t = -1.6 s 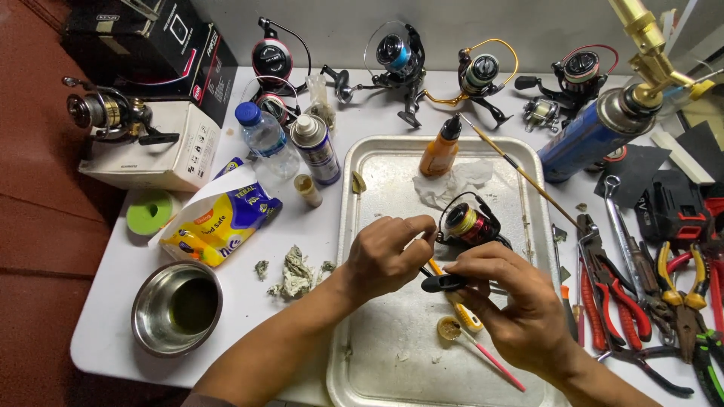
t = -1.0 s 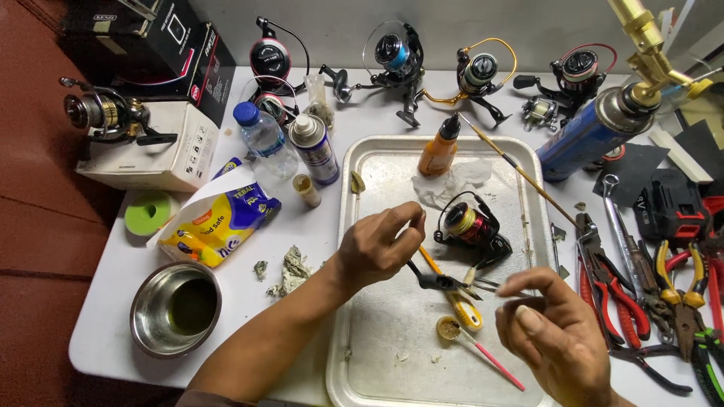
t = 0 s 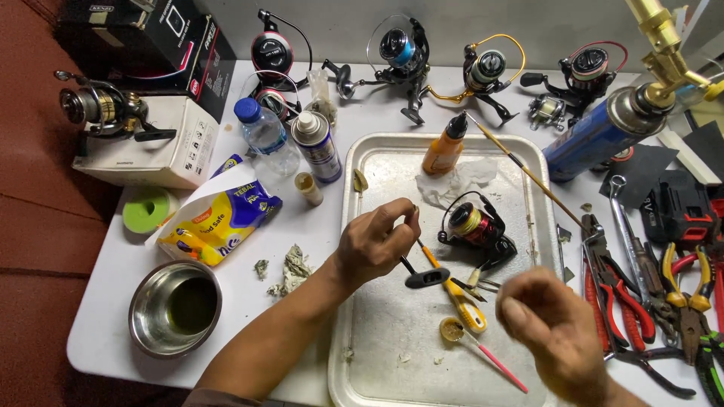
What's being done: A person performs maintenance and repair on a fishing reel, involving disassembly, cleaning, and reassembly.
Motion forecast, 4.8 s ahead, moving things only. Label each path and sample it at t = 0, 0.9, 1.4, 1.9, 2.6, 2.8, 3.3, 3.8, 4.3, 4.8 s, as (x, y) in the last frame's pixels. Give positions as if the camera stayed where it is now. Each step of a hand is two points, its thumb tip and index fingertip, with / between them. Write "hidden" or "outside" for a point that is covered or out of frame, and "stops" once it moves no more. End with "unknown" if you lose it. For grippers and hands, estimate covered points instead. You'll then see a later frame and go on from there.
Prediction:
black reel crank handle: (419, 276) (407, 268) (411, 271) (412, 269) (399, 262) (385, 252) (335, 200) (377, 221) (416, 291) (458, 280)
orange oil bottle with black nozzle: (445, 148) (470, 200) (487, 205) (488, 204) (457, 118) (430, 149) stops
small black knob cap: (415, 208) (406, 205) (407, 208) (408, 208) (402, 203) (404, 203) (416, 210) (439, 223) (474, 265) (472, 269)
left hand: (414, 212)/(398, 236) (403, 211)/(385, 239) (408, 214)/(389, 240) (409, 213)/(390, 239) (399, 206)/(389, 237) (401, 208)/(381, 241) (410, 209)/(366, 231) (401, 230)/(399, 234) (432, 334)/(437, 266) (465, 299)/(450, 272)
right hand: (508, 308)/(506, 307) (476, 197)/(472, 174) (513, 174)/(481, 180) (521, 171)/(486, 179) (447, 139)/(459, 110) (437, 162)/(438, 139) (444, 192)/(453, 161) (444, 236)/(440, 218) (481, 283)/(472, 261) (482, 285)/(478, 269)

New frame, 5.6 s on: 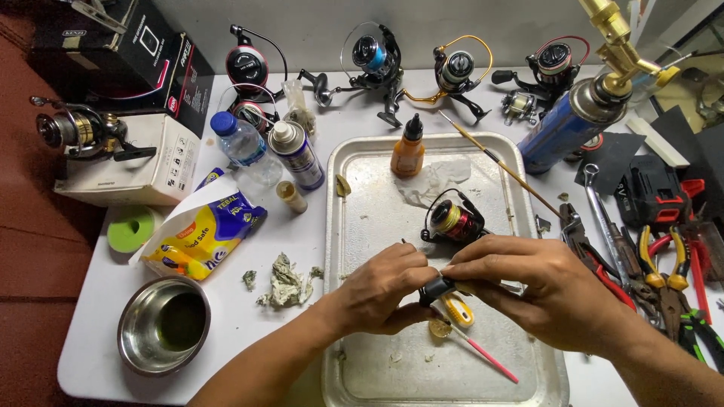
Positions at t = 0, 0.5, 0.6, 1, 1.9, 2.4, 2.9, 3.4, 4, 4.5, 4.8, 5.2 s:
black reel crank handle: (434, 289) (429, 288) (430, 288) (427, 287) (425, 280) (393, 230) (401, 223) (398, 229) (421, 216) (383, 232) (394, 234) (385, 264)
black and red spinning reel with gold spool: (456, 222) (456, 222) (456, 222) (456, 222) (456, 222) (456, 222) (456, 222) (460, 219) (500, 222) (488, 214) (498, 212) (503, 193)
left hand: (438, 312)/(439, 282) (439, 310)/(434, 282) (438, 309)/(434, 282) (433, 312)/(431, 281) (431, 312)/(438, 272) (383, 245)/(406, 225) (391, 218)/(410, 228) (416, 260)/(414, 230) (415, 239)/(405, 221) (373, 225)/(366, 181) (372, 230)/(368, 187) (365, 287)/(351, 263)
right hand: (465, 287)/(442, 274) (460, 300)/(449, 278) (456, 303)/(447, 283) (444, 300)/(446, 278) (457, 286)/(432, 261) (480, 240)/(475, 222) (451, 310)/(444, 274) (456, 269)/(460, 274) (587, 241)/(575, 280) (547, 252)/(535, 280) (434, 281)/(471, 264) (440, 273)/(476, 262)

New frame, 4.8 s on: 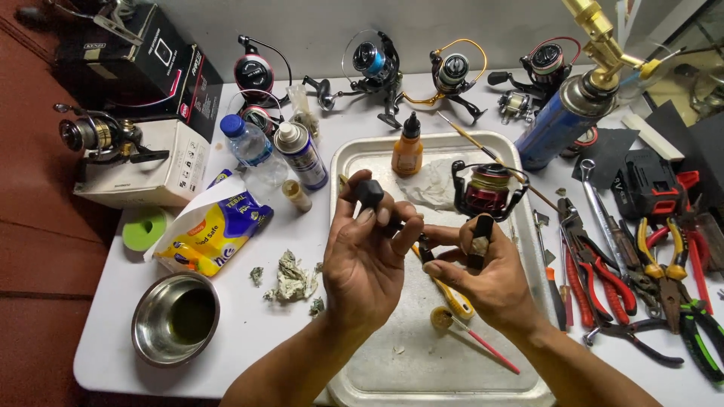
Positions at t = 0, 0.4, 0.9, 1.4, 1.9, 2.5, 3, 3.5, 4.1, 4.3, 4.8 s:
black reel crank handle: (391, 222) (384, 250) (408, 259) (398, 256) (411, 239) (421, 241) (416, 243) (416, 233) (417, 236) (442, 283) (445, 294)
black and red spinning reel with gold spool: (486, 194) (491, 178) (455, 180) (427, 190) (465, 188) (461, 196) (455, 183) (472, 192) (470, 232) (489, 232) (485, 253)
left hand: (371, 216)/(366, 177) (364, 271)/(352, 249) (412, 278)/(405, 242) (410, 267)/(400, 245) (427, 244)/(417, 229) (433, 247)/(426, 232) (412, 263)/(402, 217) (408, 209)/(405, 200) (403, 219)/(388, 198) (443, 336)/(439, 310) (439, 315)/(443, 297)
right hand: (431, 266)/(466, 250) (437, 259)/(471, 247) (428, 273)/(452, 253) (435, 251)/(447, 256) (576, 198)/(551, 248) (509, 255)/(491, 288) (500, 222)/(485, 252) (549, 240)/(520, 273) (546, 264)/(515, 304) (549, 267)/(518, 308) (536, 289)/(513, 324)

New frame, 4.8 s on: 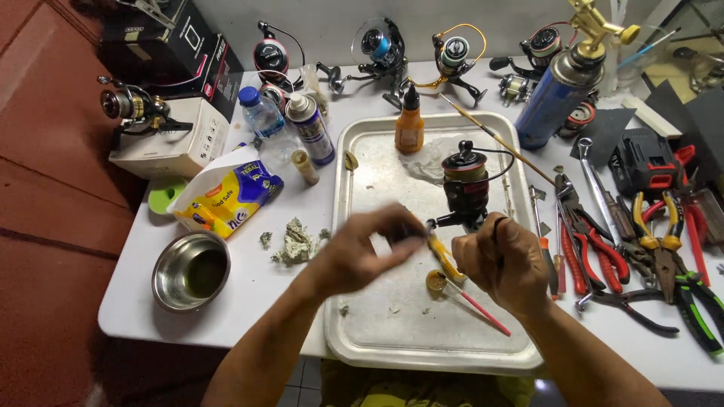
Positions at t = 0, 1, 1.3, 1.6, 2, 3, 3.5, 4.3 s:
black reel crank handle: (430, 228) (421, 234) (425, 241) (427, 241) (423, 214) (434, 265) (427, 248) (412, 211)
left hand: (424, 247)/(428, 232) (416, 259)/(423, 261) (421, 273)/(427, 268) (418, 260)/(423, 262) (414, 200)/(412, 205) (428, 312)/(427, 304) (402, 284)/(405, 280) (399, 197)/(400, 187)
right hand: (513, 222)/(493, 258) (509, 219)/(488, 255) (511, 220)/(491, 260) (512, 239)/(495, 268) (527, 234)/(511, 266) (514, 233)/(496, 269) (526, 221)/(506, 258) (515, 227)/(495, 261)

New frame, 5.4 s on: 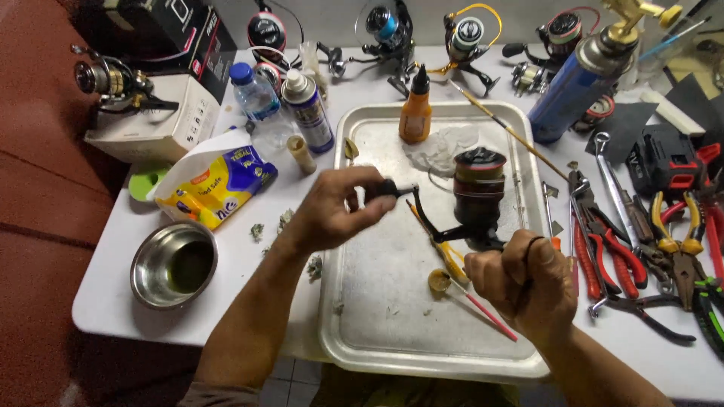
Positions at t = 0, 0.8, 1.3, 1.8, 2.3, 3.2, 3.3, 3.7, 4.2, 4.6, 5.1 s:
black reel crank handle: (419, 209) (424, 224) (429, 265) (411, 264) (421, 277) (393, 293) (400, 275) (419, 236) (397, 195) (422, 246) (409, 220)
black and red spinning reel with gold spool: (480, 192) (477, 194) (474, 201) (462, 213) (451, 219) (419, 212) (430, 193) (447, 176) (455, 176) (468, 178) (472, 183)
left hand: (390, 203)/(386, 206) (367, 185)/(366, 169) (365, 177)/(367, 171) (382, 174)/(394, 184) (356, 187)/(419, 175) (432, 234)/(449, 209) (422, 231)/(427, 217) (423, 282)/(429, 259) (381, 183)/(377, 173) (401, 285)/(396, 276) (386, 236)/(378, 228)
right hand: (543, 247)/(516, 281) (532, 250)/(510, 282) (548, 253)/(528, 286) (546, 254)/(528, 294) (543, 252)/(526, 295) (488, 214)/(493, 264) (510, 186)/(513, 242) (502, 175)/(503, 227) (512, 184)/(514, 241) (531, 187)/(527, 244) (536, 190)/(538, 246)

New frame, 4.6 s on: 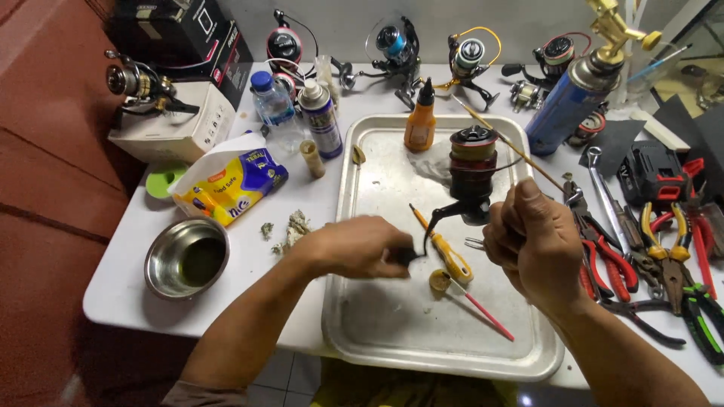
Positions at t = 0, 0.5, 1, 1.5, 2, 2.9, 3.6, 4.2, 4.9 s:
black reel crank handle: (427, 237) (415, 214) (413, 205) (424, 218) (430, 224) (436, 240) (437, 249) (415, 219) (422, 211)
black and red spinning reel with gold spool: (473, 171) (476, 176) (469, 187) (472, 196) (474, 194) (483, 183) (467, 200) (466, 198) (480, 190)
left hand: (406, 273)/(401, 266) (393, 227)/(385, 222) (399, 193)/(388, 189) (406, 217)/(409, 218) (416, 236)/(427, 227) (419, 276)/(416, 269) (362, 166)/(367, 155) (363, 167)/(367, 162) (448, 291)/(450, 253)
right hand: (530, 180)/(525, 232) (534, 183)/(535, 233) (523, 202)/(523, 253) (521, 237)/(518, 274) (527, 235)/(522, 274) (543, 215)/(532, 262) (540, 221)/(536, 267) (544, 215)/(545, 259) (540, 215)/(534, 256)

